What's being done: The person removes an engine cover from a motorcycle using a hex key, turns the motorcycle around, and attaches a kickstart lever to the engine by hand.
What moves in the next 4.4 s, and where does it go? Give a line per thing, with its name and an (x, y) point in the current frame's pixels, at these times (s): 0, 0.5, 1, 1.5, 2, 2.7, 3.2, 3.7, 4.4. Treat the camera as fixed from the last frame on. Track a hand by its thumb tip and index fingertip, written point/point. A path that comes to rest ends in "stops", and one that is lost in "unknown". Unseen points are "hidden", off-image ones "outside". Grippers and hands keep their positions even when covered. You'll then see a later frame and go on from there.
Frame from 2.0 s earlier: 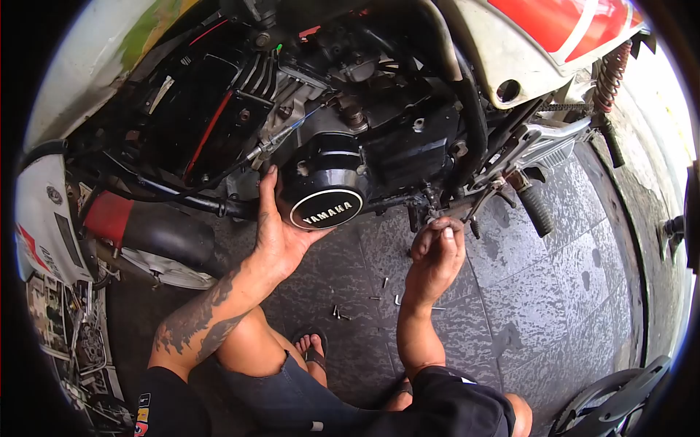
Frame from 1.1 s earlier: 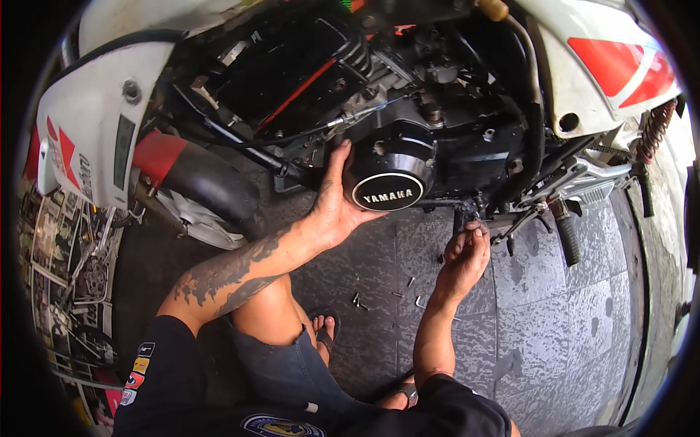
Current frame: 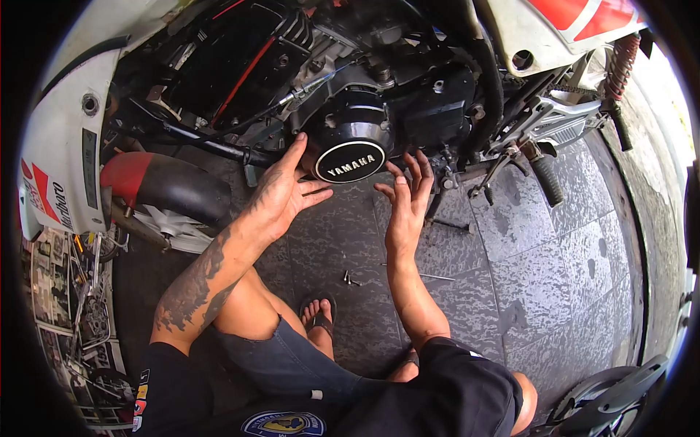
small metal bolt: (395, 248) (395, 248) (395, 248) (395, 248) hidden hidden hidden (334, 260) hidden
left hand: (299, 131)/(317, 146) (312, 189)/(307, 188) (309, 222)/(292, 230) (295, 238)/(277, 237) (298, 249)/(286, 241) (295, 251)/(282, 244) (283, 197)/(305, 183) (310, 180)/(309, 155) (318, 174)/(311, 158)
right hand: (403, 176)/(421, 153) (393, 180)/(403, 159) (411, 180)/(396, 191) (403, 233)/(405, 231) (400, 254)/(397, 246) (390, 260)/(390, 255) (391, 265)/(390, 257) (336, 245)/(343, 237) (460, 91)/(450, 67)

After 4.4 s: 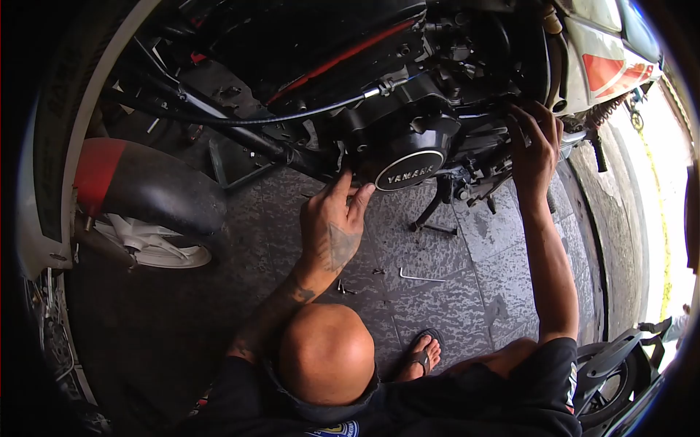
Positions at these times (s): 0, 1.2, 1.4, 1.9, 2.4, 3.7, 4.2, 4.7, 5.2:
small metal bolt: (350, 292) (350, 292) (350, 292) (350, 292) hidden (355, 286) (359, 267) (365, 236) (375, 181)
left hand: (373, 184)/(356, 164) (367, 194)/(355, 190) (364, 201)/(353, 199) (372, 184)/(360, 179) (366, 185)/(356, 175) (368, 184)/(350, 170) (366, 180)/(352, 163) (365, 183)/(353, 169) (366, 184)/(358, 184)
right hand: (513, 123)/(513, 102) (311, 198)/(338, 195) (289, 233)/(317, 226) (380, 254)/(401, 246) (327, 310)/(329, 296) (358, 290)/(361, 281) (451, 184)/(476, 168) (445, 181)/(476, 163) (387, 211)/(389, 190)

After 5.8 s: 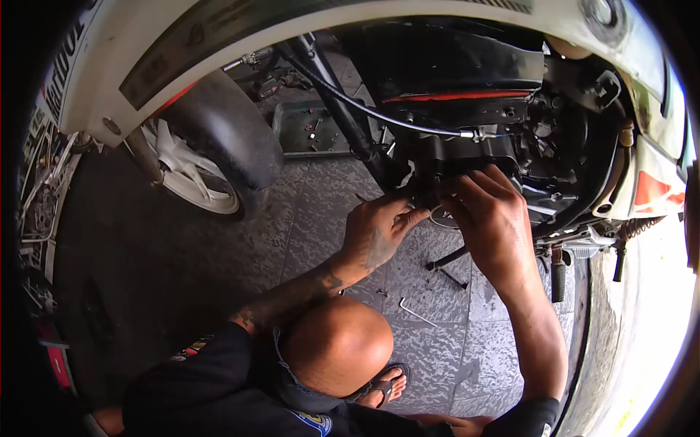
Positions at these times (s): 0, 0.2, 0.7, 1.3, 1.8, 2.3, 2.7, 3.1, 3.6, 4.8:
silver hex key: (416, 314) (416, 314) (416, 314) (416, 314) (433, 322) (427, 280) (430, 283) (456, 248) (454, 242) (438, 242)
right hand: (454, 202)/(453, 193) (456, 197)/(455, 187) (451, 184)/(460, 177) (426, 289)/(434, 286) (409, 308)/(411, 303) (414, 311)/(421, 306) (429, 353)/(427, 326) (448, 321)/(445, 306) (447, 308)/(446, 303) (405, 311)/(447, 250)

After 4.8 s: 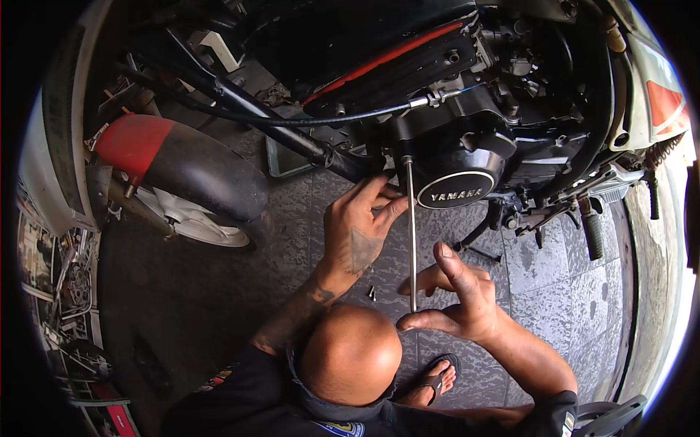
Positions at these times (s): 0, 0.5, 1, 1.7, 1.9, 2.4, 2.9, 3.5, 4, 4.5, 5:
silver hex key: (412, 238) (417, 231) (418, 226) (418, 237) (427, 233) (424, 240) (415, 243) (430, 237) (421, 232) (419, 236) (403, 271)
left hand: (409, 193)/(401, 183) (410, 196)/(421, 212) (403, 179)/(452, 200) (404, 167)/(453, 191) (397, 163)/(450, 184) (399, 160)/(451, 189) (402, 158)/(451, 189) (408, 157)/(449, 189) (406, 156)/(448, 191) (397, 152)/(450, 188) (382, 206)/(419, 243)
right hand: (402, 317)/(424, 246) (417, 296)/(431, 253) (442, 287)/(437, 257) (409, 320)/(411, 298) (446, 302)/(427, 272) (456, 295)/(408, 292) (403, 303)/(396, 303) (417, 298)/(428, 310) (432, 278)/(419, 317) (438, 282)/(406, 331) (410, 311)/(411, 312)

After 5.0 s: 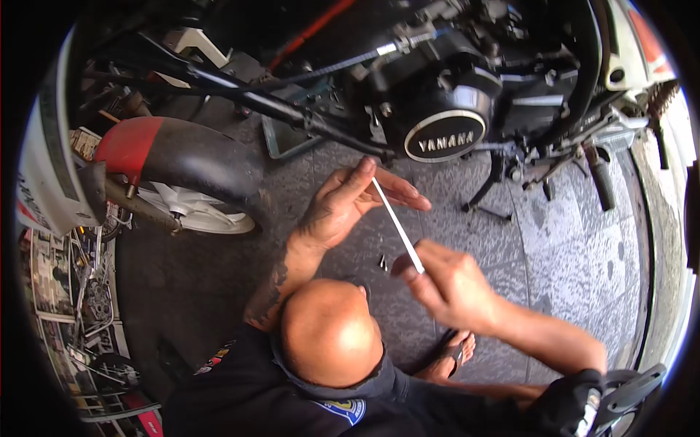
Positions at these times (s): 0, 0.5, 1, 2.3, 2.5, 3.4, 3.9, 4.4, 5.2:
silver hex key: (398, 226) (465, 277) (445, 280) (455, 244) (454, 243) (488, 147) (488, 136) (479, 131) (488, 152)
small metal bolt: (382, 261) (382, 261) (387, 255) (432, 208) (431, 208) (446, 86) (444, 83) (441, 82) (438, 80)
left hand: (366, 159)/(411, 195) (376, 243)/(370, 246) (391, 255)/(386, 259) (429, 209)/(438, 208) (429, 210)/(437, 208) (446, 107)/(489, 119) (441, 94)/(490, 101) (466, 134)/(505, 135) (477, 126)/(500, 155)
right hand: (409, 269)/(412, 271) (484, 292)/(483, 291) (460, 294)/(457, 293) (475, 272)/(467, 269) (474, 272)/(468, 267) (526, 235)/(526, 179) (517, 216)/(519, 147) (506, 192)/(503, 145) (540, 198)/(534, 164)

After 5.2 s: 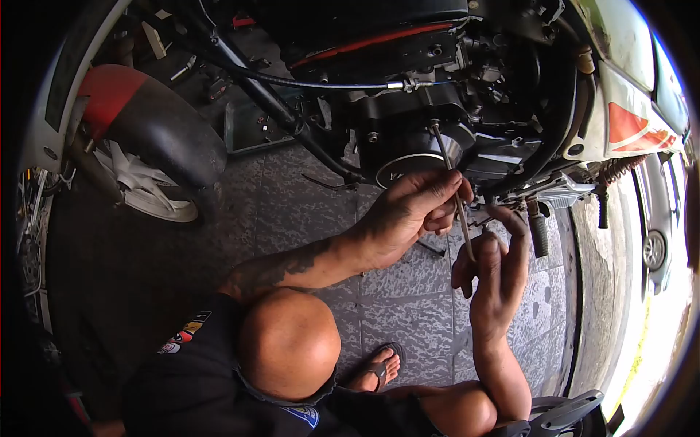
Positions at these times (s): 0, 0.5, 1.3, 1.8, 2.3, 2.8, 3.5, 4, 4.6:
silver hex key: (456, 194) (457, 195) (459, 189) (463, 193) (465, 189) (458, 191) (458, 198) (453, 198) (443, 206)
left hand: (453, 172)/(466, 198) (452, 165)/(466, 193) (447, 146)/(466, 179) (452, 163)/(472, 195) (407, 145)/(412, 132) (449, 213)/(475, 200) (445, 204)/(463, 187) (444, 204)/(458, 185) (463, 208)/(481, 207)
right hand: (493, 237)/(490, 210) (460, 257)/(490, 225) (485, 254)/(484, 228) (496, 246)/(508, 213) (493, 241)/(497, 201) (481, 246)/(480, 198) (485, 256)/(505, 236) (459, 271)/(475, 245) (439, 275)/(424, 260)

